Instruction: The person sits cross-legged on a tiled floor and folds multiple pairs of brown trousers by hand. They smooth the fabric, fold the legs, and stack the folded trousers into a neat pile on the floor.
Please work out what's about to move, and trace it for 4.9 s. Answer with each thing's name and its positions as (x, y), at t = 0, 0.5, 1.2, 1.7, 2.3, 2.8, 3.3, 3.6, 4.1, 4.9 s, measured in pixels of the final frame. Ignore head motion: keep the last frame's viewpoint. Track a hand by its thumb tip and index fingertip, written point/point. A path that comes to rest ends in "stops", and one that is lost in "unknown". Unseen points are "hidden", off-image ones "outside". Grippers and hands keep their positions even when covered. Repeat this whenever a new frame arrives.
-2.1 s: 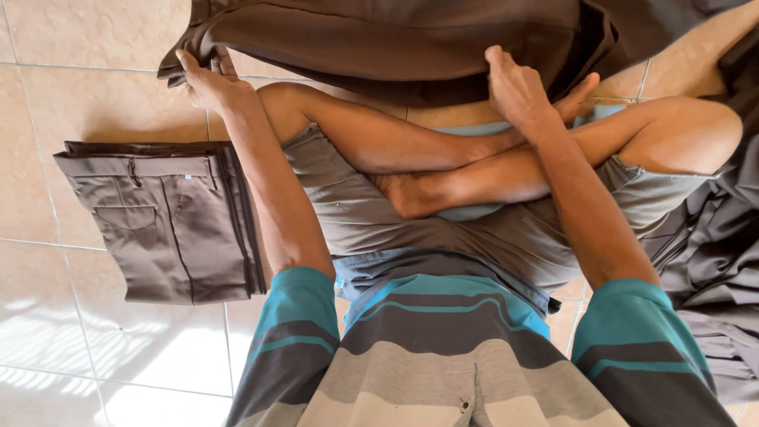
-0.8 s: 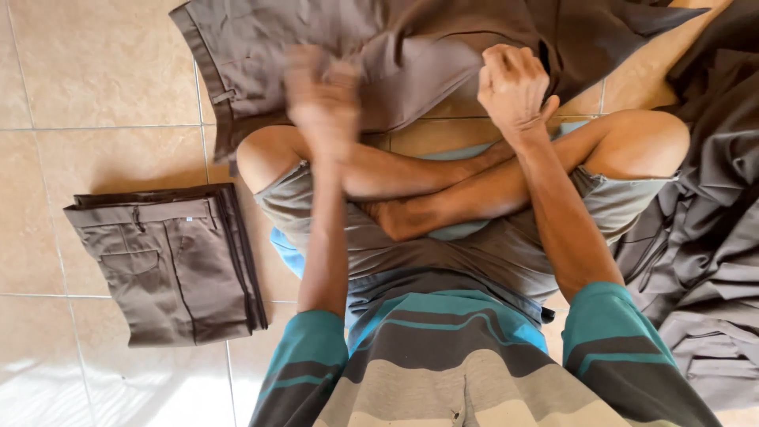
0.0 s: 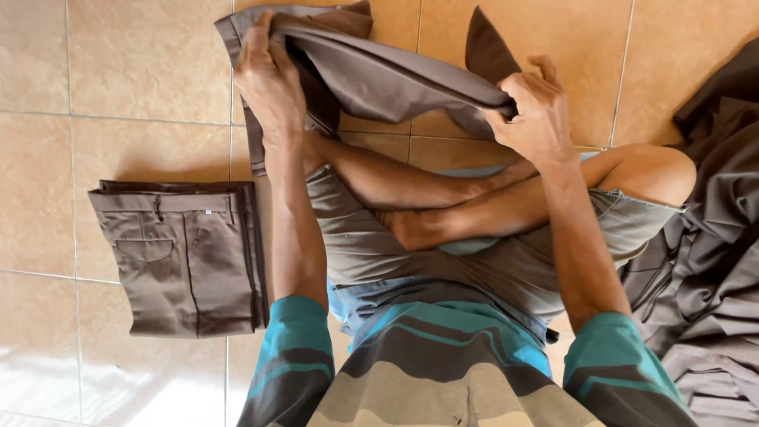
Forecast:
brown trousers: (374, 77) (370, 87) (379, 91) (387, 82) (410, 71) (388, 69) (407, 75) (404, 78) (400, 83) (389, 80)
left hand: (265, 36)/(273, 16) (244, 45)/(251, 13) (230, 53)/(235, 22) (228, 42)/(244, 40) (277, 124)/(281, 108) (345, 111)/(339, 93) (330, 93)/(318, 81) (304, 89)/(304, 80) (303, 88)/(300, 77) (342, 110)/(338, 72)
right hand: (486, 103)/(505, 98) (489, 130)/(506, 103) (498, 103)/(502, 93) (546, 91)/(544, 81) (559, 134)/(546, 133) (533, 101)/(537, 100) (568, 83)/(586, 87) (570, 88)/(582, 97) (561, 79)/(573, 97) (550, 92)/(564, 98)

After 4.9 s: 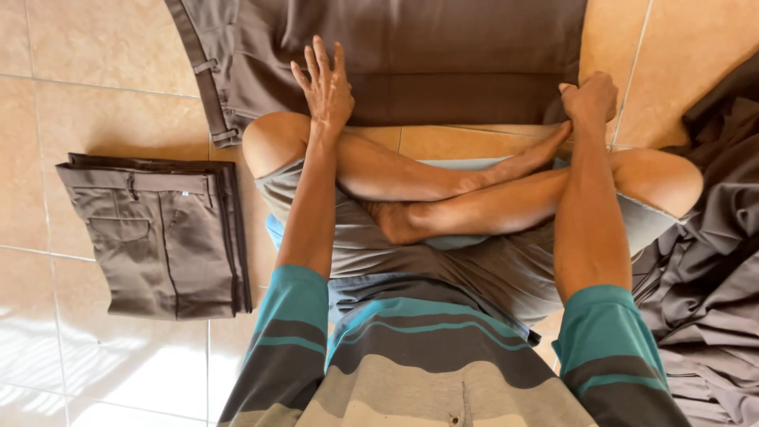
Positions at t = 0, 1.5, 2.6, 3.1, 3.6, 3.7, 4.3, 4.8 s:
brown trousers: (391, 62) (345, 57) (407, 58) (383, 55) (367, 57) (372, 60) (405, 67) (392, 64)
left hand: (339, 92)/(335, 50) (407, 114)/(413, 105) (392, 118)/(383, 87) (396, 77)/(393, 82) (388, 98)/(370, 84) (391, 96)/(379, 86) (387, 80)/(375, 71) (394, 83)/(386, 83)
right hand: (563, 86)/(577, 93) (465, 39)/(479, 31) (553, 82)/(564, 81) (476, 70)/(473, 55) (533, 64)/(541, 74) (551, 64)/(557, 67) (577, 76)/(588, 85) (565, 72)/(576, 84)

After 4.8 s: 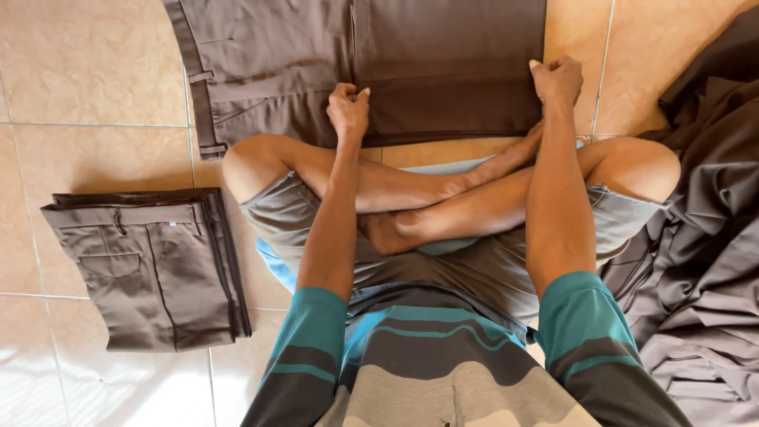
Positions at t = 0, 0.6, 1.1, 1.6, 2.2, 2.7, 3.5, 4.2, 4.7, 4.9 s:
brown trousers: (362, 71) (366, 69) (372, 70) (370, 68) (430, 69) (361, 64) (396, 52) (389, 9) (401, 45) (404, 47)
left hand: (366, 90)/(357, 91) (368, 84)/(363, 81) (367, 83)/(362, 76) (367, 87)/(364, 83) (443, 107)/(449, 99) (431, 140)/(430, 126) (331, 72)/(302, 78) (386, 14)/outside (427, 139)/(427, 119) (417, 122)/(415, 106)
right hand: (534, 62)/(547, 72) (546, 64)/(558, 69) (542, 68)/(554, 69) (543, 48)/(566, 54) outside (414, 44)/(431, 50) (420, 83)/(448, 47) outside (486, 85)/(491, 87) (421, 100)/(442, 119)

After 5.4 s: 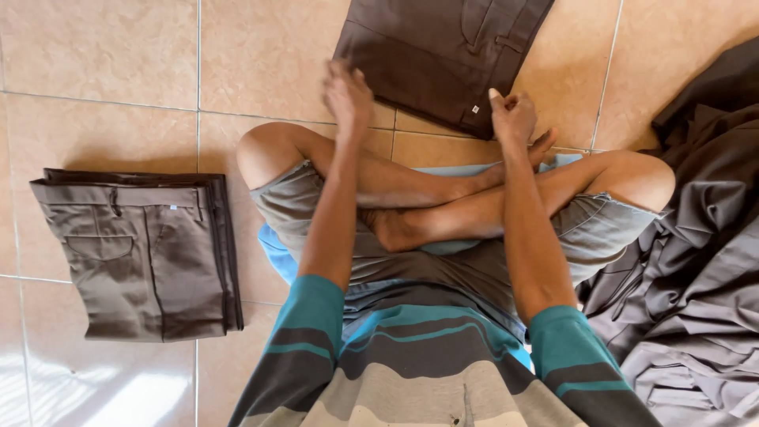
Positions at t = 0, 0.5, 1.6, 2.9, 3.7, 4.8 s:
brown trousers: (441, 53) (442, 58) (444, 43) (425, 74) stops
left hand: (359, 75)/(349, 67) (339, 74)/(338, 79) (325, 18)/(327, 26) (364, 87)/(334, 45) (383, 84)/(351, 43) (381, 73)/(349, 34)
right hand: (496, 90)/(508, 106) (494, 103)/(504, 107) (440, 127)/(443, 93) (497, 102)/(505, 110) (442, 114)/(472, 78) (471, 83)/(498, 55)

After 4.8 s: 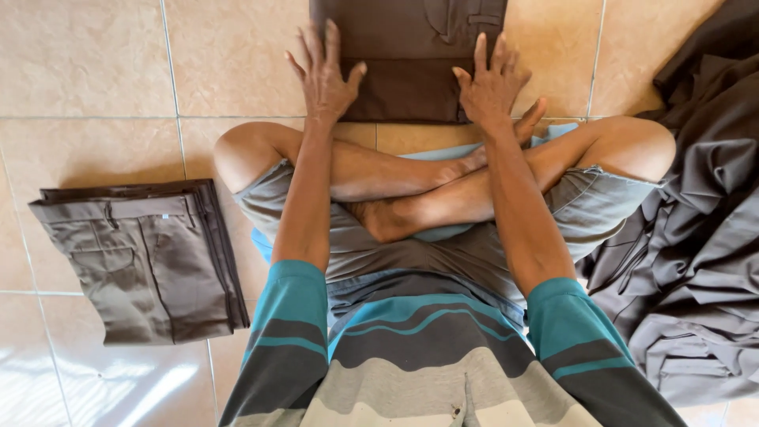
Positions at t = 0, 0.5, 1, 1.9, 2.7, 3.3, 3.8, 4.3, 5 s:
brown trousers: (406, 53) (404, 51) (407, 52) (403, 42) (312, 57) outside (73, 314) (135, 259) (135, 259)
left hand: (363, 60)/(325, 22) (368, 67)/(329, 28) (339, 49)/(303, 34) (342, 52)/(317, 50) (252, 69)/(228, 59) (45, 331)/(51, 355) (160, 331)/(169, 338) (186, 279)/(146, 302) (499, 56)/outside
right hand: (458, 62)/(485, 28) (454, 59)/(482, 26) (477, 51)/(501, 48) (471, 32)/(491, 43) outside (73, 126)/(104, 117) (161, 216)/(112, 198) (194, 178)/(180, 165) (651, 87)/(684, 69)

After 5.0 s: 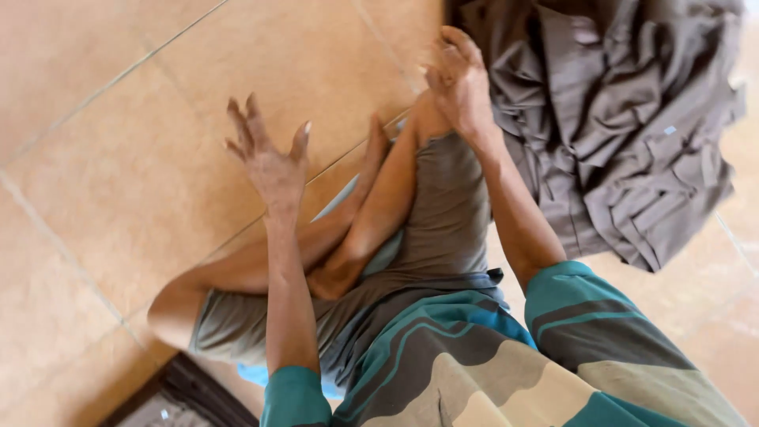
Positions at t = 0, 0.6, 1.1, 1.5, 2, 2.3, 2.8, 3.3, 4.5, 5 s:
brown trousers with pink label: (599, 83) (599, 83) (624, 96) (604, 95) (468, 64) (321, 67) (273, 117) (245, 120) (257, 191) (265, 166)
left hand: (308, 123)/(251, 98) (626, 111)/(658, 38) (603, 135)/(558, 82) (508, 106)/(516, 67) (399, 49)/(376, 6) (162, 65)/(87, 66) (242, 188)/(200, 205) (225, 199)/(210, 181) (255, 194)/(176, 222) (269, 212)/(217, 210)
right hand: (425, 68)/(434, 45) (642, 119)/outside (552, 161)/(559, 151) (576, 145)/(649, 144) (516, 83)/(538, 61) (421, 25)/outside (317, 115)/(318, 68) (319, 88)/(329, 74) (304, 183)/(291, 172) (380, 73)/(382, 37)

